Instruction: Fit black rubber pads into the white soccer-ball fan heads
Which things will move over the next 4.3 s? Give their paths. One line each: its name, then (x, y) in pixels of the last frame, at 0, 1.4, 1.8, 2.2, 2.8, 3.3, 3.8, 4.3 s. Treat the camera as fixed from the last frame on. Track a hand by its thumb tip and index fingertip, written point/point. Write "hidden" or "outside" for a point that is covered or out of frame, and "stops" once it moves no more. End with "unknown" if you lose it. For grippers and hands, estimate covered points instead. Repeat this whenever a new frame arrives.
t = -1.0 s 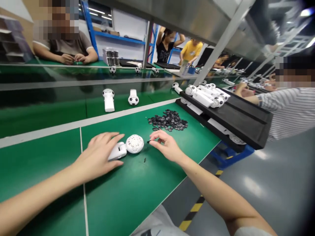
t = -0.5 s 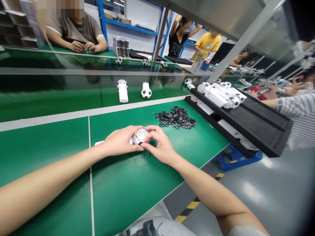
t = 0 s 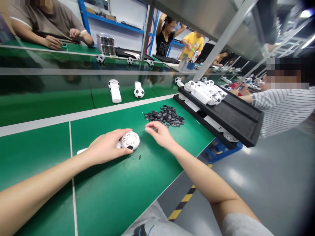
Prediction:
white soccer-ball handheld fan: (112, 146) (110, 138) (110, 138) (111, 137) (114, 140) (121, 136) stops
black rubber pad: (130, 147) (121, 147) (121, 146) (121, 144) (116, 151) hidden hidden hidden
black rubber pad: hidden (137, 143) (132, 146) (132, 146) (128, 155) (114, 154) (112, 155) hidden
black rubber pad: hidden hidden hidden hidden hidden (150, 124) (131, 150) (125, 155)
left hand: (132, 149)/(132, 130) (125, 151)/(132, 131) (135, 150)/(131, 132) (134, 148)/(132, 134) (128, 155)/(134, 138) (123, 158)/(133, 141) (115, 160)/(133, 143) (126, 159)/(133, 141)
right hand: (145, 129)/(144, 127) (140, 144)/(137, 145) (132, 147)/(135, 144) (132, 146)/(136, 138) (142, 129)/(143, 128) (150, 126)/(150, 124) (133, 148)/(131, 151) (124, 156)/(125, 147)

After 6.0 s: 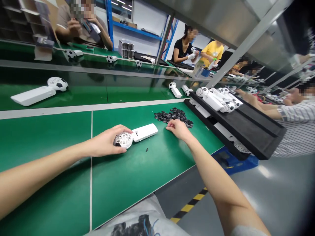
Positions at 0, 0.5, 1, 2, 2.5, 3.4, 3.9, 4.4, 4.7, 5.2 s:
white soccer-ball handheld fan: (135, 136) (131, 137) (129, 135) (128, 133) (128, 131) (139, 87) (157, 90) stops
pile of black rubber pads: (174, 117) (174, 117) (174, 117) (174, 117) (174, 117) (174, 117) (177, 117) (174, 120) (173, 122) (168, 128)
black rubber pad: (167, 126) (144, 138) (136, 137) (126, 143) (126, 144) hidden hidden hidden hidden hidden
left hand: (126, 148)/(132, 134) (119, 146)/(132, 135) (123, 147)/(131, 133) (128, 147)/(132, 134) (126, 146)/(132, 135) (134, 95)/(128, 88) (171, 115)/(169, 105) (180, 114)/(178, 109) (174, 118)/(174, 113) (163, 133)/(163, 121)
right hand: (166, 128)/(167, 128) (146, 138)/(143, 138) (139, 137)/(135, 136) (129, 142)/(129, 143) (128, 143)/(130, 143) (190, 117)/(191, 118) (184, 111)/(186, 108) (180, 111)/(176, 108) (175, 114)/(172, 111) (171, 115)/(165, 114)

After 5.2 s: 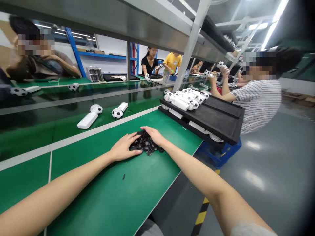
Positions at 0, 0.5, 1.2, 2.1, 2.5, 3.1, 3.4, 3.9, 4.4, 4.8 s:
pile of black rubber pads: (146, 143) (140, 143) (139, 142) (135, 144) stops
left hand: (141, 150)/(141, 136) (135, 149)/(134, 148) (137, 152)/(137, 141) (129, 147)/(127, 149) (130, 147)/(127, 149) (130, 148)/(127, 148) (130, 148)/(128, 148) (130, 148)/(128, 147) (137, 161)/(138, 159) (135, 158)/(135, 160)
right hand: (145, 129)/(141, 129) (140, 154)/(139, 143) (145, 147)/(145, 141) (149, 143)/(148, 142) (148, 146)/(146, 145) (147, 149)/(145, 149) (145, 151)/(142, 150) (144, 154)/(142, 152) (140, 161)/(138, 160) (141, 161)/(138, 161)

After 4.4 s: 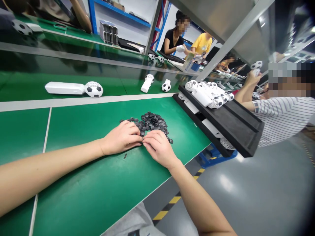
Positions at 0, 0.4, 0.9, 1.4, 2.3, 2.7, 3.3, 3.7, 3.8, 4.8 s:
left hand: (141, 143)/(142, 141) (141, 140)/(139, 142) (140, 139)/(140, 141) (138, 135)/(142, 131) (134, 122)/(133, 120) (135, 121)/(133, 121) (134, 120)/(132, 121) (135, 121)/(133, 121) (135, 122)/(133, 120) (132, 161)/(131, 150)
right hand: (145, 144)/(142, 142) (146, 144)/(143, 144) (146, 143)/(143, 143) (149, 141)/(147, 141) (139, 149)/(136, 140) (141, 146)/(139, 139) (143, 144)/(137, 138) (143, 145)/(140, 139) (144, 145)/(140, 140) (149, 143)/(148, 136)

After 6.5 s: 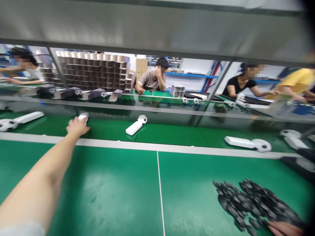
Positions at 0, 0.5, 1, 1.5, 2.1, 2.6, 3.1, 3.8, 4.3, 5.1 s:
white soccer-ball handheld fan: (82, 120) (105, 136) (145, 166) outside outside outside outside (224, 225) (223, 224) (214, 210)
black rubber pad: hidden hidden (273, 226) outside outside (218, 234) (207, 232) (197, 218) (198, 218) (201, 218)
black rubber pad: hidden hidden hidden hidden hidden hidden (255, 221) outside outside (223, 235)

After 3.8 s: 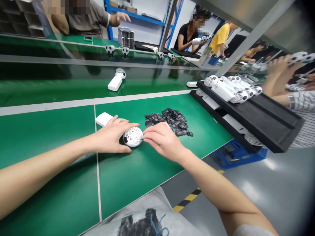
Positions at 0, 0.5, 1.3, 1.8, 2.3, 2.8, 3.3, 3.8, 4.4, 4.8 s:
white soccer-ball handheld fan: (120, 130) (119, 129) (120, 128) (122, 127) (129, 127) (129, 128) (129, 127) (129, 127) (126, 128) (117, 133)
black rubber pad: (143, 138) (137, 141) (137, 141) (128, 143) (121, 143) (122, 143) (123, 142) (123, 143) hidden hidden
black rubber pad: hidden hidden hidden (159, 132) (159, 128) (143, 139) (132, 144) (132, 143) (126, 144) (105, 151)
left hand: (130, 149)/(139, 126) (138, 147)/(139, 128) (139, 144)/(138, 129) (138, 149)/(138, 129) (130, 150)/(139, 131) (128, 149)/(139, 131) (138, 151)/(140, 132) (135, 147)/(140, 134) (130, 149)/(134, 134) (106, 153)/(122, 140)
right hand: (146, 140)/(143, 140) (137, 143)/(137, 138) (135, 141)/(136, 125) (163, 132)/(162, 131) (162, 129)/(158, 125) (146, 140)/(144, 140) (136, 143)/(131, 147) (132, 143)/(135, 136) (160, 130)/(159, 129) (160, 134)/(157, 133)

